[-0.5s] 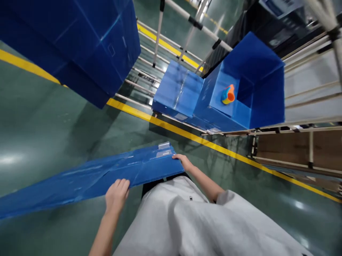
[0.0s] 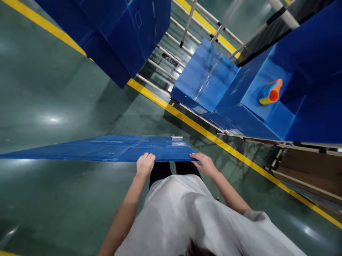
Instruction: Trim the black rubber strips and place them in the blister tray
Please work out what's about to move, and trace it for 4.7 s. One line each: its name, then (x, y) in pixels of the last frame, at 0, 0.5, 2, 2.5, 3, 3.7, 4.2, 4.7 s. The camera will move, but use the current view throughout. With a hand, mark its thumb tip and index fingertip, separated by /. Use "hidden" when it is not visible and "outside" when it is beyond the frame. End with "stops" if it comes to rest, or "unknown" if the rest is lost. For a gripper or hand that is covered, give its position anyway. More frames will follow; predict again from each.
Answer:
blue corrugated plastic box: (123, 149) (129, 141) (122, 147) (146, 145) (145, 136) (148, 131) (145, 126) (145, 129)
left hand: (152, 160)/(154, 160) (163, 149)/(158, 144) (160, 155)/(153, 155) (153, 166)/(152, 167) (125, 174)/(125, 176) (120, 154)/(110, 158) (169, 162)/(170, 159) (169, 139)/(164, 132)
right hand: (192, 161)/(188, 157) (177, 148)/(172, 144) (159, 144)/(157, 140) (171, 120)/(170, 118) (194, 124)/(195, 125) (191, 142)/(195, 141) (177, 130)/(183, 130) (159, 129)/(163, 127)

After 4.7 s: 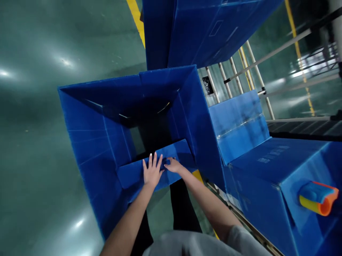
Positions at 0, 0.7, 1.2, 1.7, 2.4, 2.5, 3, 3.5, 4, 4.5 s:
blue corrugated plastic box: (142, 139) (148, 140) (141, 140) (146, 141) (149, 147) (149, 150) (153, 146) (154, 144) (146, 150) (146, 150)
left hand: (162, 169)/(163, 156) (169, 179)/(167, 158) (165, 171)/(165, 156) (107, 96)/(86, 86) (146, 143)/(134, 125) (154, 159)/(146, 133) (162, 158)/(159, 135) (162, 155)/(159, 135) unknown
right hand: (162, 154)/(168, 153) (163, 98)/(161, 89) (144, 88)/(145, 90) (148, 83)/(146, 78) (176, 131)/(176, 118) (174, 146)/(175, 127) (176, 148)/(174, 132) (200, 156)/(208, 142) (161, 162)/(163, 149) (163, 162)/(164, 149)

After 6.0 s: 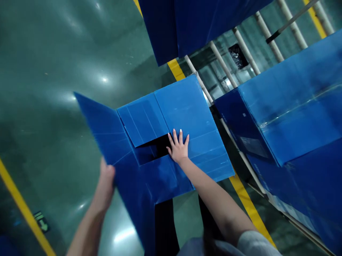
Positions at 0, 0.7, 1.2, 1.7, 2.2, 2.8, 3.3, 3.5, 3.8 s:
blue corrugated plastic box: (163, 142) (169, 140) (171, 140) (174, 140) (176, 140) (168, 132) stops

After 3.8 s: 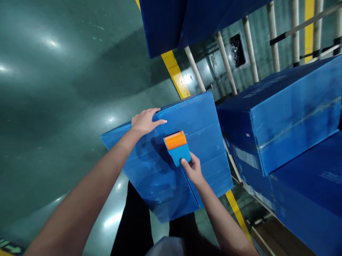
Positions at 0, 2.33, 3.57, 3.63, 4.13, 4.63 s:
blue and orange tape dispenser: (178, 148) (186, 166) (184, 166) (184, 166) (185, 166) (196, 190)
left hand: (166, 120)/(160, 109) (151, 84)/(147, 85) (158, 102)/(155, 103) (159, 104)/(156, 105) (161, 100)/(159, 102) (176, 110)/(163, 115)
right hand: (180, 160)/(181, 162) (189, 173)/(190, 180) (186, 173)/(188, 179) (186, 172)/(188, 178) (188, 173)/(190, 180) (202, 199)/(204, 204)

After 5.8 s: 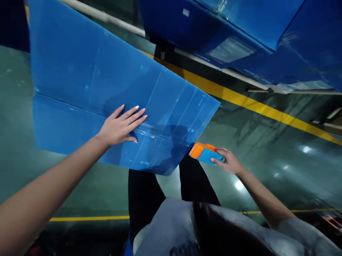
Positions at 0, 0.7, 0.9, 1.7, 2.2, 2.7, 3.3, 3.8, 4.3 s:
blue corrugated plastic box: (115, 100) (147, 115) (150, 117) (151, 115) (150, 114) (148, 113) (157, 120) (143, 116) (145, 122)
blue and orange tape dispenser: (206, 154) (203, 154) (204, 157) (214, 159) (209, 153) (203, 150) (207, 151) (216, 167) (214, 149)
left hand: (140, 138)/(146, 116) (148, 141)/(154, 119) (149, 142)/(154, 119) (151, 140)/(160, 122) unknown
right hand: (210, 159)/(216, 160) (208, 159)/(217, 160) (208, 162)/(216, 162) (219, 164)/(225, 165) (213, 157)/(219, 159) (207, 154)/(210, 154) (209, 155)/(206, 155) (219, 168)/(219, 170) (220, 150)/(215, 155)

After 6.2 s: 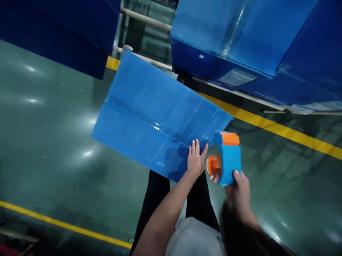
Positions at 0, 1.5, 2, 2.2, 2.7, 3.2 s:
blue and orange tape dispenser: (226, 159) (142, 127) (144, 126) stops
right hand: (227, 169)/(218, 170) (140, 132)/(149, 137) (141, 128)/(151, 135) (140, 127)/(151, 135) (140, 126)/(151, 132) (143, 127)/(153, 132)

